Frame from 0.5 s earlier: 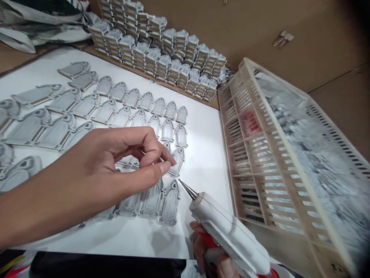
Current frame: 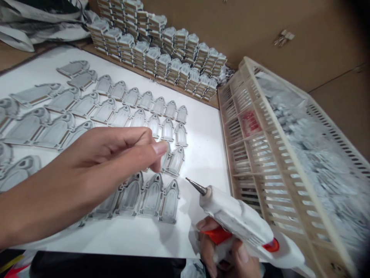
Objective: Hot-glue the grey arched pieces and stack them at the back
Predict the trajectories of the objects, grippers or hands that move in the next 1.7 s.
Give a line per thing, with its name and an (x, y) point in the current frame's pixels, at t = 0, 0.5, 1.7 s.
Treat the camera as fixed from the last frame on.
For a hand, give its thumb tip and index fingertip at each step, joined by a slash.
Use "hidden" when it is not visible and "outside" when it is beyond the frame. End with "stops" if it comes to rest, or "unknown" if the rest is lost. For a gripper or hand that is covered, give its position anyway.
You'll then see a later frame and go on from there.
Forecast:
white hot glue gun with red trigger: (242, 224) (245, 209) (242, 229)
right hand: (221, 239)/(192, 229) (245, 223)/(208, 225) (239, 250)/(196, 224)

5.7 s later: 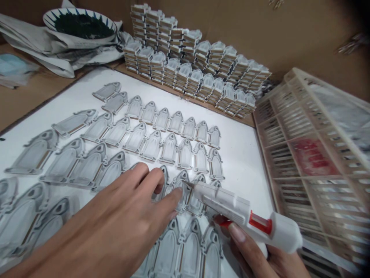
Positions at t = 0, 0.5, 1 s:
left hand: (159, 208)/(181, 192) (162, 218)/(180, 196) (166, 207)/(171, 200)

